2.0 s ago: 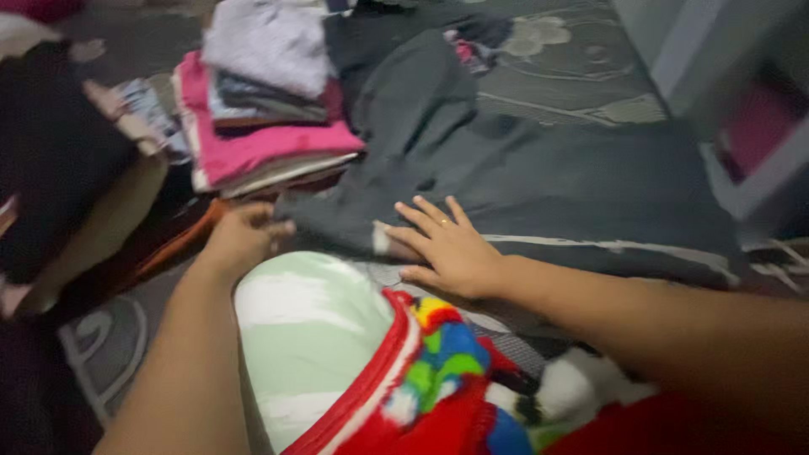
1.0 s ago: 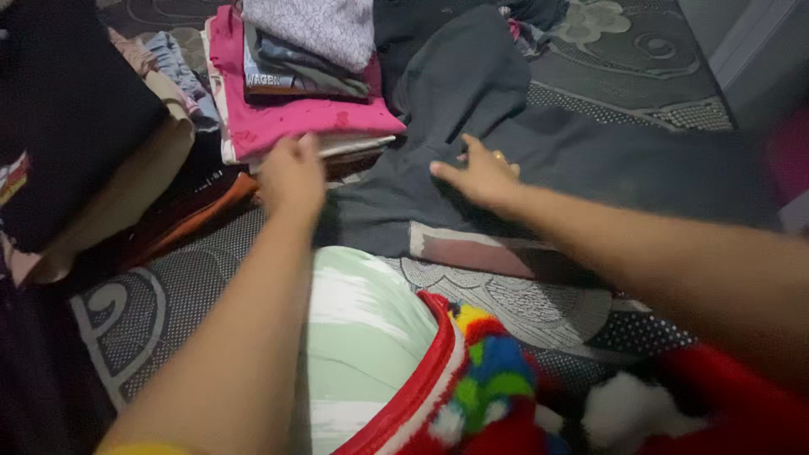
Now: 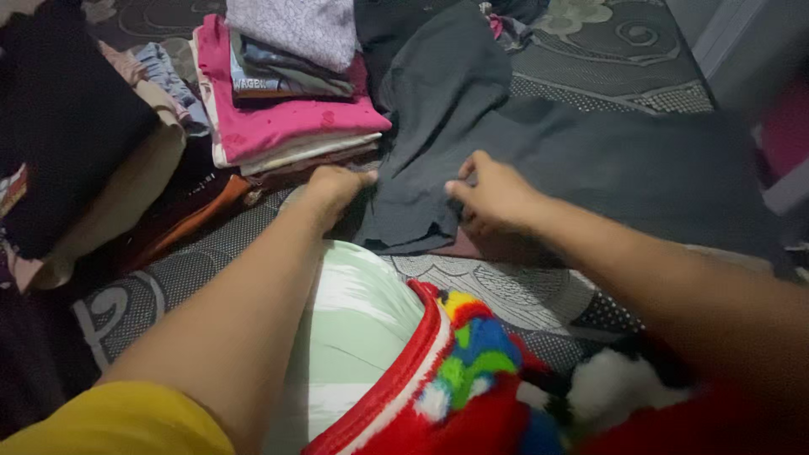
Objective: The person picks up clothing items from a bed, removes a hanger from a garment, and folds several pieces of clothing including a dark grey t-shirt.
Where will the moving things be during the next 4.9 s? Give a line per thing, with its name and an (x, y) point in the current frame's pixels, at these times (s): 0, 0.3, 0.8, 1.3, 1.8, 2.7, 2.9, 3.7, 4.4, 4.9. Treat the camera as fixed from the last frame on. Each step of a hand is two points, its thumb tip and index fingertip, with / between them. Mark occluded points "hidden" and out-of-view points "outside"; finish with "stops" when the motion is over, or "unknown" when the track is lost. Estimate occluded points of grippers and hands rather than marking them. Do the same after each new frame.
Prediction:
dark grey t-shirt: (544, 171) (543, 172) (548, 172) (543, 171) (535, 172) (526, 170) (534, 167) (517, 143) (520, 143) (526, 144)
left hand: (375, 174)/(361, 182) (348, 155)/(343, 166) (364, 162)/(358, 171) (334, 178)/(329, 173) (361, 216)/(371, 176) (285, 181)/(294, 209) (335, 218)/(322, 232) (312, 234)/(304, 232) (290, 194)/(303, 219) (296, 182)/(305, 184)
right hand: (450, 188)/(464, 178) (447, 207)/(453, 196) (465, 204)/(459, 198) (480, 194)/(475, 199) (447, 222)/(459, 218) (456, 236)/(460, 208) (453, 186)/(453, 176) (364, 157)/(358, 136) (387, 192)/(376, 188) (392, 180)/(378, 174)

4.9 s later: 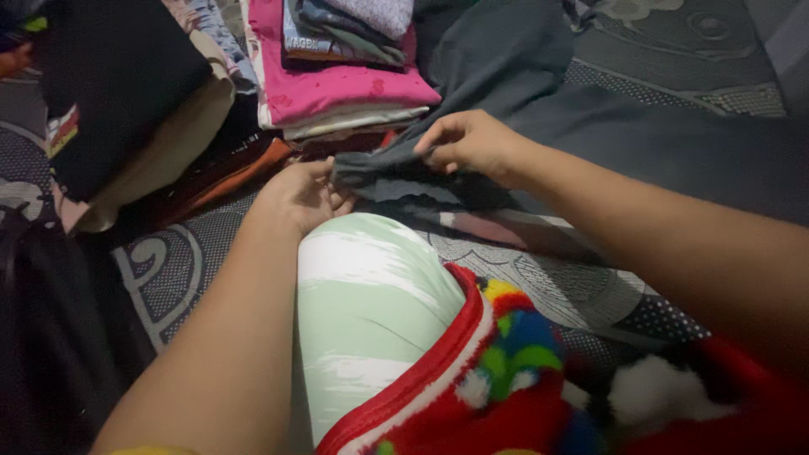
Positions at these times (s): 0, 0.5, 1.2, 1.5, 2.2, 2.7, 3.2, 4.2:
dark grey t-shirt: (582, 139) (583, 142) (587, 162) (586, 162) (590, 172) (589, 176) (588, 168) (571, 187)
left hand: (331, 157)/(340, 160) (338, 142)/(345, 131) (348, 190)/(333, 182) (388, 152)/(384, 147) (431, 166)/(426, 157) (430, 155)/(418, 124) (525, 174)/(512, 134) (502, 48)/outside
right hand: (431, 165)/(418, 156) (417, 136)/(405, 129) (402, 232)/(397, 181) (439, 189)/(448, 149) (742, 231)/(753, 206) (802, 242)/outside (684, 207)/(704, 180) (703, 149)/(712, 117)

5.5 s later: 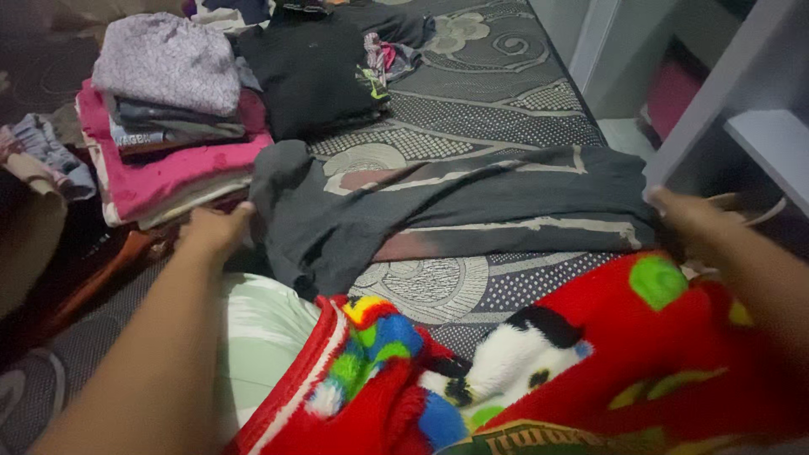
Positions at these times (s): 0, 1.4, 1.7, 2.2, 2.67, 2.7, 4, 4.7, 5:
dark grey t-shirt: (436, 209) (429, 216) (424, 215) (445, 209) (439, 212) (439, 213) (428, 218) (453, 197) (451, 199)
left hand: (240, 215)/(229, 221) (247, 168)/(246, 183) (232, 161)/(236, 173) (295, 156)/(291, 145) (305, 199)/(278, 184) (301, 197)/(276, 184) (320, 205)/(313, 194) (343, 214)/(311, 222) (319, 210)/(303, 226)
right hand: (651, 190)/(661, 214) (575, 189)/(587, 169) (573, 189)/(585, 168) (501, 203)/(494, 177) (588, 176)/(606, 170) (598, 173)/(617, 172) (555, 167)/(553, 147) (486, 239)/(484, 216) (488, 221)/(480, 215)

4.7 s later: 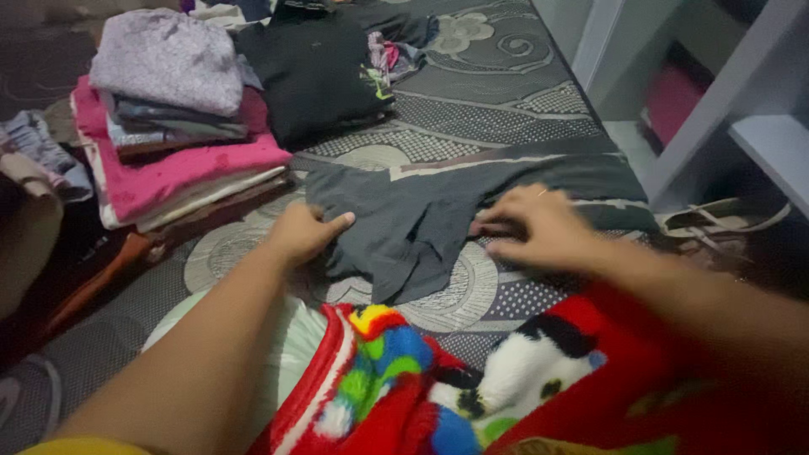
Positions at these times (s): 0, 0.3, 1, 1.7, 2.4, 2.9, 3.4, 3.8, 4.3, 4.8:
left hand: (348, 219)/(314, 226) (322, 214)/(305, 230) (282, 141)/(290, 160) (424, 290)/(400, 248) (365, 206)/(367, 207) (349, 219)/(365, 195) (294, 216)/(298, 218) (301, 194)/(302, 222) (293, 234)/(270, 244) (300, 163)/(295, 171)
right hand: (495, 246)/(493, 223) (497, 228)/(489, 222) (470, 267)/(466, 253) (447, 253)/(436, 232) (464, 211)/(453, 202) (454, 189)/(446, 184) (399, 264)/(385, 242) (347, 263)/(351, 256) (341, 261)/(345, 260) (492, 138)/(484, 136)

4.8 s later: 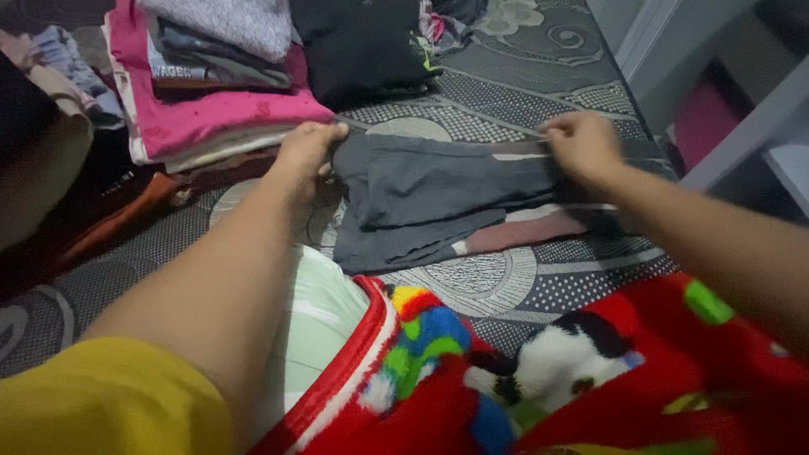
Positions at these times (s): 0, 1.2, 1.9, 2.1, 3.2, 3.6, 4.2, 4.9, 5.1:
left hand: (343, 127)/(336, 135) (338, 132)/(321, 141) (322, 102)/(326, 118) (330, 108)/(321, 131) (342, 137)/(341, 163) (326, 121)/(321, 144) (388, 127)/(361, 128) (321, 124)/(326, 128) (330, 126)/(331, 144)
right hand: (550, 129)/(540, 126) (656, 123)/(659, 123) (674, 178)/(660, 200) (668, 169)/(655, 193) (707, 167)/(698, 135) (676, 153)/(690, 141) (476, 122)/(473, 108) (464, 199)/(470, 154) (464, 200)/(473, 151)

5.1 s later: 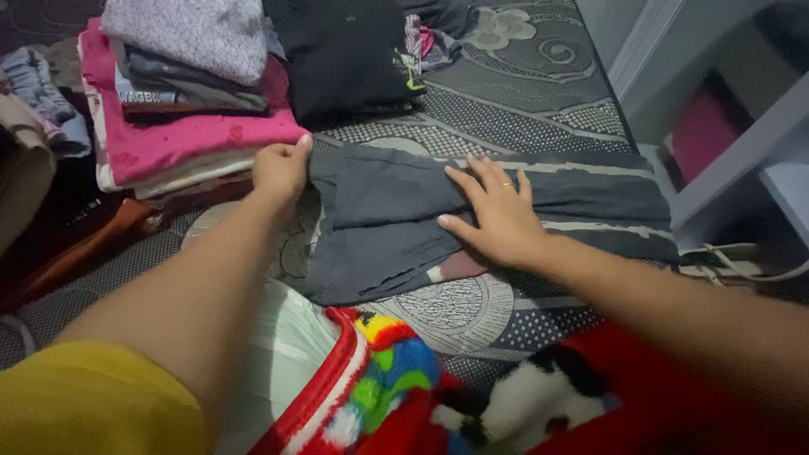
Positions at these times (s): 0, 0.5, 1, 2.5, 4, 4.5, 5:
dark grey t-shirt: (480, 212) (481, 213) (490, 225) (490, 222) (494, 233) (446, 220) (454, 225)
left hand: (308, 142)/(311, 159) (319, 155)/(298, 157) (326, 159)/(319, 152) (457, 188)/(430, 137) (298, 168)/(233, 135) (588, 235)/(571, 194) (595, 231)/(568, 192)
right hand: (443, 223)/(453, 172) (421, 277)/(415, 270) (579, 234)/(580, 206) (557, 204)/(572, 176) (547, 213)/(559, 183) (591, 208)/(605, 184) (654, 214)/(652, 224)

